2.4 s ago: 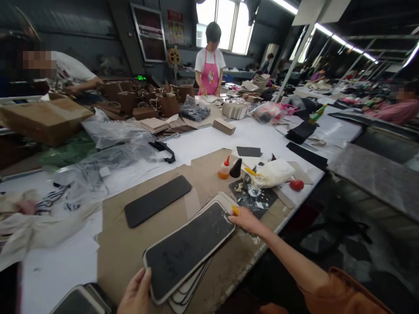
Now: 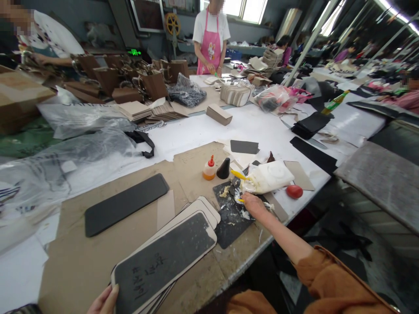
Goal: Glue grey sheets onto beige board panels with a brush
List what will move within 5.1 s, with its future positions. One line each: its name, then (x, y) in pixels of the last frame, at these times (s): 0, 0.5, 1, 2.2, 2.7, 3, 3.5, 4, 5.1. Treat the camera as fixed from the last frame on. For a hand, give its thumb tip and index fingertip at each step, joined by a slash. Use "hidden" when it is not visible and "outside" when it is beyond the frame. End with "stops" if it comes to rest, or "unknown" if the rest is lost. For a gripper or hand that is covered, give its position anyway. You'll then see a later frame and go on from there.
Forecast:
yellow-handled glue brush: (243, 201) (242, 202) (252, 215) (222, 238) (221, 233) (221, 231) (221, 238) (217, 230) (221, 225)
right hand: (245, 200)/(242, 202) (245, 199)/(242, 202) (239, 205)/(238, 206) (217, 237)/(211, 236) (212, 233)/(212, 235) (213, 232)/(212, 231) (216, 234)/(210, 232) (211, 229)/(210, 229) (212, 228)/(214, 227)

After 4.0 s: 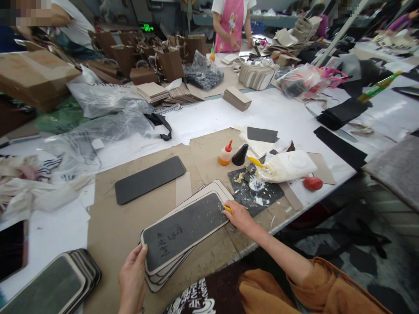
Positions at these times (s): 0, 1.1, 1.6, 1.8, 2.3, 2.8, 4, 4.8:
yellow-handled glue brush: (232, 212) (235, 208) (230, 207) (230, 206) (230, 207) (236, 207) (231, 200) (209, 215)
grey-faced panel with handwriting: (187, 229) (187, 230) (185, 230) (186, 230) (186, 229) (188, 229) (190, 223) (149, 253)
left hand: (146, 247)/(146, 243) (146, 247)/(145, 243) (146, 247)/(145, 243) (146, 247)/(145, 244) (146, 246)/(145, 243) (146, 245)/(145, 243) (145, 242)/(149, 242) (87, 283)/(98, 269)
right hand: (225, 210)/(225, 210) (227, 209)/(228, 209) (222, 207)/(226, 207) (223, 205)/(225, 206) (223, 208)/(221, 207) (228, 207)/(229, 208) (221, 197)/(225, 207) (192, 218)/(206, 221)

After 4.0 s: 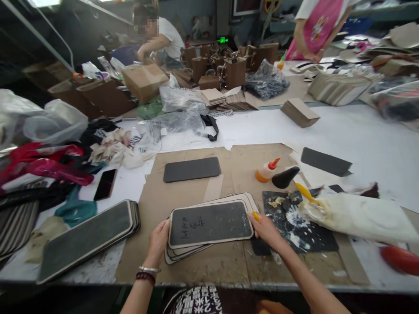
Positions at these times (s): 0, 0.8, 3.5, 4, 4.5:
yellow-handled glue brush: (259, 221) (232, 224) (321, 205) (314, 228) (266, 229)
grey-faced panel with handwriting: (211, 223) (178, 229) hidden (83, 238) (83, 238)
left hand: (173, 220)/(175, 221) (134, 228)/(141, 222) unknown
right hand: (248, 213)/(250, 225) (215, 220)/(226, 229) (323, 214)/(321, 212) (313, 224)/(306, 224) unknown

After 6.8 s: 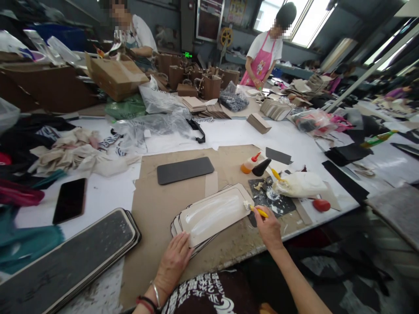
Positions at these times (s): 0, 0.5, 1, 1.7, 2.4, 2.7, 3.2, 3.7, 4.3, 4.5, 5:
yellow-handled glue brush: (258, 210) (239, 215) (233, 203) (205, 233) (237, 224) (217, 234) (212, 218) (250, 204) (260, 216) (254, 217) (188, 235)
left hand: (191, 249)/(193, 240) (185, 233)/(181, 238) (183, 235)/(183, 239) (182, 238)/(182, 240) (182, 240)/(181, 243) stops
right hand: (255, 210)/(253, 209) (237, 217)/(233, 214) (228, 206)/(225, 203) (208, 232)/(205, 233) (233, 224)/(234, 224) (217, 231)/(217, 232) (212, 215)/(212, 216) (249, 202)/(248, 202) (257, 217)/(256, 216) (255, 217)/(253, 216) (187, 237)/(181, 237)

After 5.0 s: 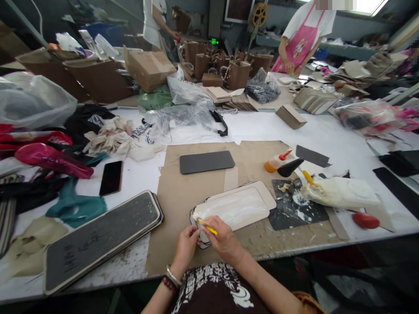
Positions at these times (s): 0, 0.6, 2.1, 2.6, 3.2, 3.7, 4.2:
yellow-handled glue brush: (207, 227) (264, 224) (235, 165) (233, 159) (262, 209) (276, 210) (265, 201)
plain grey sheet: (207, 161) (207, 161) (206, 160) (200, 154) (209, 188) (239, 218) (233, 211)
right hand: (206, 228)/(201, 227) (266, 223)/(263, 222) (229, 167)/(228, 169) (224, 159)/(224, 163) (250, 197)/(250, 206) (269, 209)/(267, 211) (259, 201)/(261, 204)

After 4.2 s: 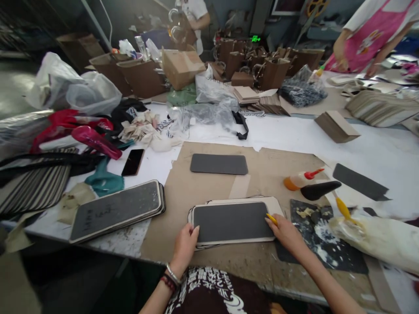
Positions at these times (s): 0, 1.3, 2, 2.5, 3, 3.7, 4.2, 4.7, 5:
yellow-handled glue brush: (275, 222) (277, 224) (273, 228) (278, 248) stops
beige board panel: (236, 220) (225, 225) stops
plain grey sheet: (232, 222) (226, 225) (223, 225) stops
left hand: (198, 227)/(195, 236) (193, 224)/(188, 227) stops
right hand: (268, 220)/(270, 224) (266, 219)/(268, 223) (265, 222)/(269, 227) (263, 226)/(265, 233) stops

